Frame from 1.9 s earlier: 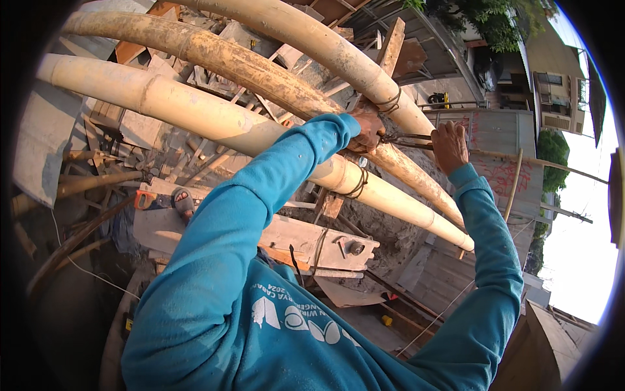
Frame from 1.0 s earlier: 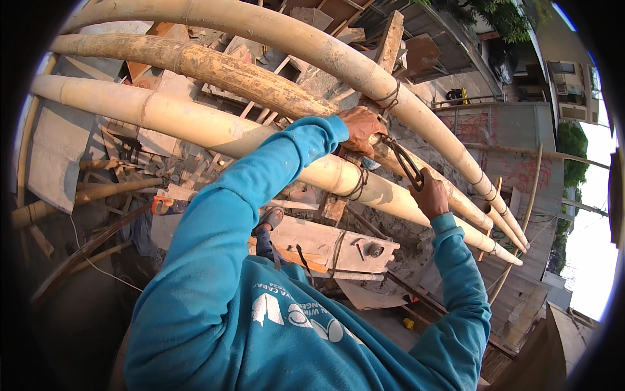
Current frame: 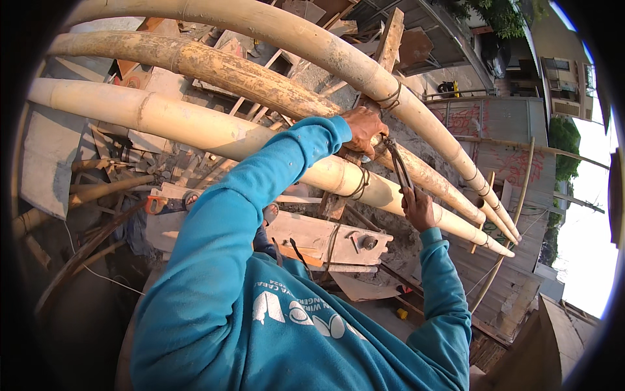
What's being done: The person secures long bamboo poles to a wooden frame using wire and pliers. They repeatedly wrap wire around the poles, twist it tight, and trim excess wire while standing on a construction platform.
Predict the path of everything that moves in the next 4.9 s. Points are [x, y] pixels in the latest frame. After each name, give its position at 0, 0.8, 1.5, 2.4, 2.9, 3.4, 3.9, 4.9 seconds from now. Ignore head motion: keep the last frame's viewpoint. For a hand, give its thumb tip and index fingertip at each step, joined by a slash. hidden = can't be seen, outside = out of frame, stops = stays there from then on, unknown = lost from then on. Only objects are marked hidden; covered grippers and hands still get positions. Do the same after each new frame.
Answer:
long dark metal pincers: [399, 166] [414, 144] [408, 143] [407, 147] [403, 164] [408, 139] [398, 171] [403, 139]
left hand: [370, 157]/[383, 134] [370, 154]/[381, 128] [367, 157]/[382, 127] [362, 155]/[379, 128] [361, 156]/[380, 129] [363, 155]/[382, 126] [360, 158]/[382, 134] [347, 148]/[368, 126]
right hand: [405, 188]/[404, 196] [434, 154]/[437, 167] [428, 158]/[431, 150] [427, 163]/[435, 165] [409, 193]/[419, 181] [427, 152]/[436, 145] [412, 192]/[408, 202] [422, 143]/[423, 141]

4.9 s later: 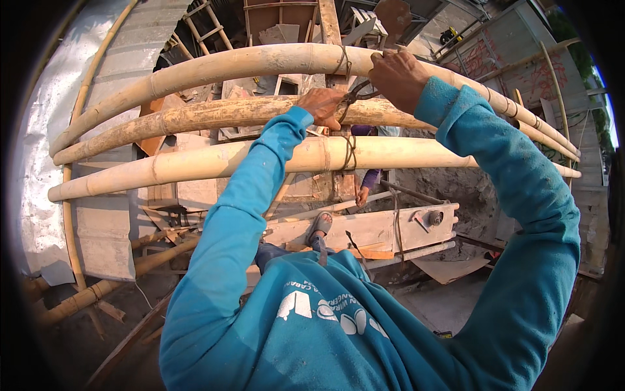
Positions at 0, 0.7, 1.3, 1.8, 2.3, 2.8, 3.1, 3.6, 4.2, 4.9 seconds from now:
long dark metal pincers: [364, 91] [381, 95] [389, 118] [388, 104] [369, 81] [389, 113] [381, 111] [385, 177] [402, 194] [400, 178]
left hand: [337, 128]/[346, 99] [338, 128]/[350, 96] [339, 128]/[355, 97] [341, 129]/[353, 97] [342, 128]/[349, 101] [339, 129]/[350, 96] [336, 128]/[341, 95] [333, 128]/[344, 92] [319, 127]/[330, 85] [315, 128]/[322, 95]
right hand: [384, 84]/[385, 82] [403, 107]/[409, 99] [411, 132]/[410, 129] [419, 114]/[406, 91] [394, 74]/[381, 61] [404, 137]/[416, 124] [400, 121]/[402, 123] [383, 193]/[369, 185] [394, 216]/[386, 206] [392, 200]/[383, 200]

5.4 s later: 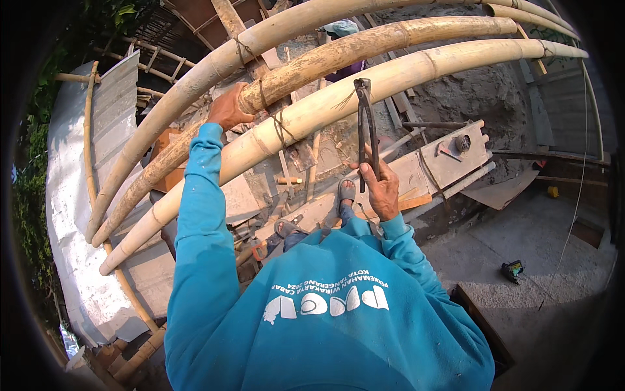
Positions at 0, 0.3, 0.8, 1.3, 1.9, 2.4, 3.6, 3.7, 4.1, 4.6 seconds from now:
long dark metal pincers: [366, 130] [374, 141] [399, 199] [371, 151] [318, 209] [312, 222] [293, 230] stops
left hand: [251, 117]/[245, 87] [245, 121]/[239, 89] [244, 119]/[238, 90] [223, 131]/[202, 116] [339, 286]/[348, 285] [429, 295]/[436, 292] [387, 275]/[390, 273] [392, 285]/[396, 284] [357, 291]/[361, 290] [293, 237]/[292, 237]
right hand: [361, 163]/[360, 150] [368, 175]/[367, 153] [400, 215]/[396, 210] [376, 186]/[381, 169] [341, 218]/[338, 207] [320, 221]/[318, 213] [378, 172]/[380, 170] [407, 190]/[411, 190] [423, 231]/[427, 233] [425, 224]/[422, 227]

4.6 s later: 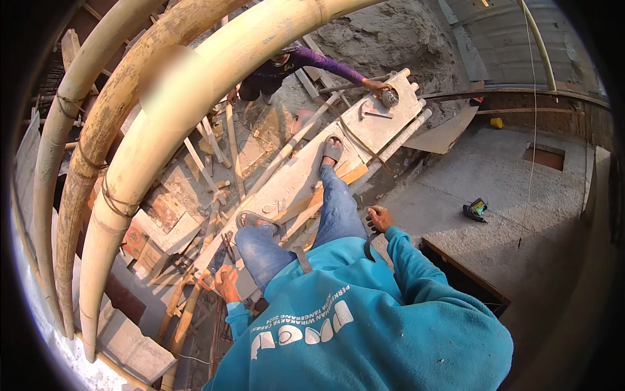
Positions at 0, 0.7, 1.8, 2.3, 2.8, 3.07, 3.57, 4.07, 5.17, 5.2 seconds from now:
red and grey claw hammer: [373, 113] [373, 113] [377, 138] [387, 162] [418, 127] [409, 118] [368, 156] [294, 220] hidden hidden
long steel nail: hidden hidden hidden [387, 106] [377, 116] [366, 129] [60, 157] [85, 119] stops
left hand: [222, 269]/[223, 267] [356, 103]/[355, 101] [386, 94]/[385, 95] [386, 111]/[383, 111] [393, 144]/[391, 136] [372, 132]/[368, 123] [60, 158]/[56, 156] [86, 118]/[92, 115] [90, 118]/[95, 109] [90, 117]/[96, 108]
right hand: [367, 209]/[365, 212] [370, 141]/[372, 134] [371, 143]/[375, 139] [377, 166]/[382, 168] [402, 132]/[408, 129] [391, 131]/[393, 131] [368, 171]/[366, 158] [318, 256]/[321, 212] [48, 157]/[39, 112] [50, 156]/[41, 111]

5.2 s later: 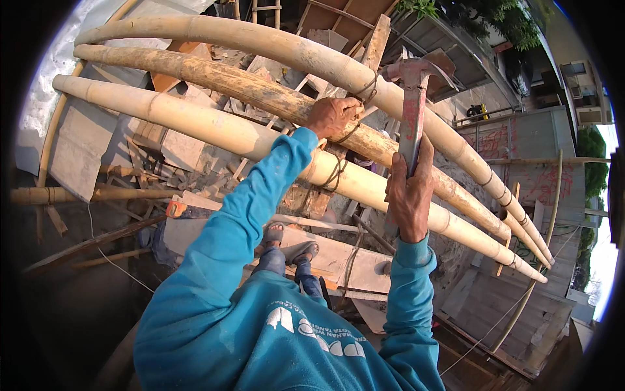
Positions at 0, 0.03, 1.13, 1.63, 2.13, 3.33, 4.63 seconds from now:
red and grey claw hammer: [411, 125] [409, 125] [409, 119] [388, 135] [382, 134] [413, 122] [540, 161]
left hand: [358, 111]/[359, 109] [358, 112]/[359, 109] [359, 112]/[361, 110] [359, 117]/[359, 112] [349, 111]/[349, 108] [294, 85]/[273, 105] [295, 86]/[269, 109]
right hand: [400, 157]/[416, 135] [399, 157]/[415, 136] [395, 156]/[412, 131] [380, 174]/[395, 149] [372, 173]/[388, 154] [392, 165]/[399, 159] [485, 149]/[463, 151]

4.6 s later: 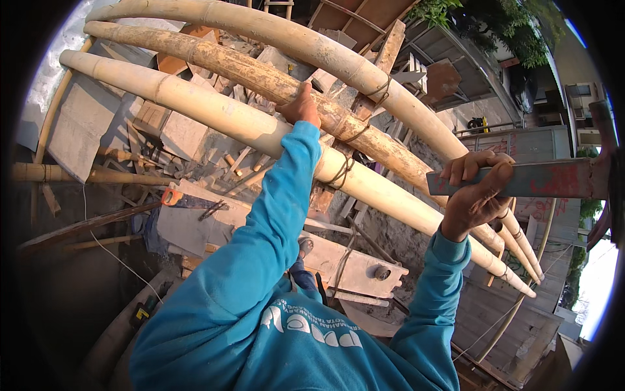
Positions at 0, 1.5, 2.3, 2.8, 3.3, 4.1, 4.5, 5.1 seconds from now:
red and grey claw hammer: [547, 180] [545, 106] [414, 157] [420, 253] [407, 271] [377, 281] [360, 285] [351, 307]
left hand: [309, 83]/[280, 103] [306, 80]/[280, 99] [312, 78]/[285, 95] [303, 78]/[282, 95] [305, 80]/[277, 103] [312, 123]/[334, 98] [307, 115]/[330, 92] [399, 240]/[403, 235]
right hand: [496, 163]/[475, 164] [494, 129]/[478, 140] [413, 181]/[416, 189] [398, 275]/[393, 276] [380, 286]/[376, 290] [352, 290]/[347, 294] [341, 289]/[338, 295] [349, 300]/[347, 303]

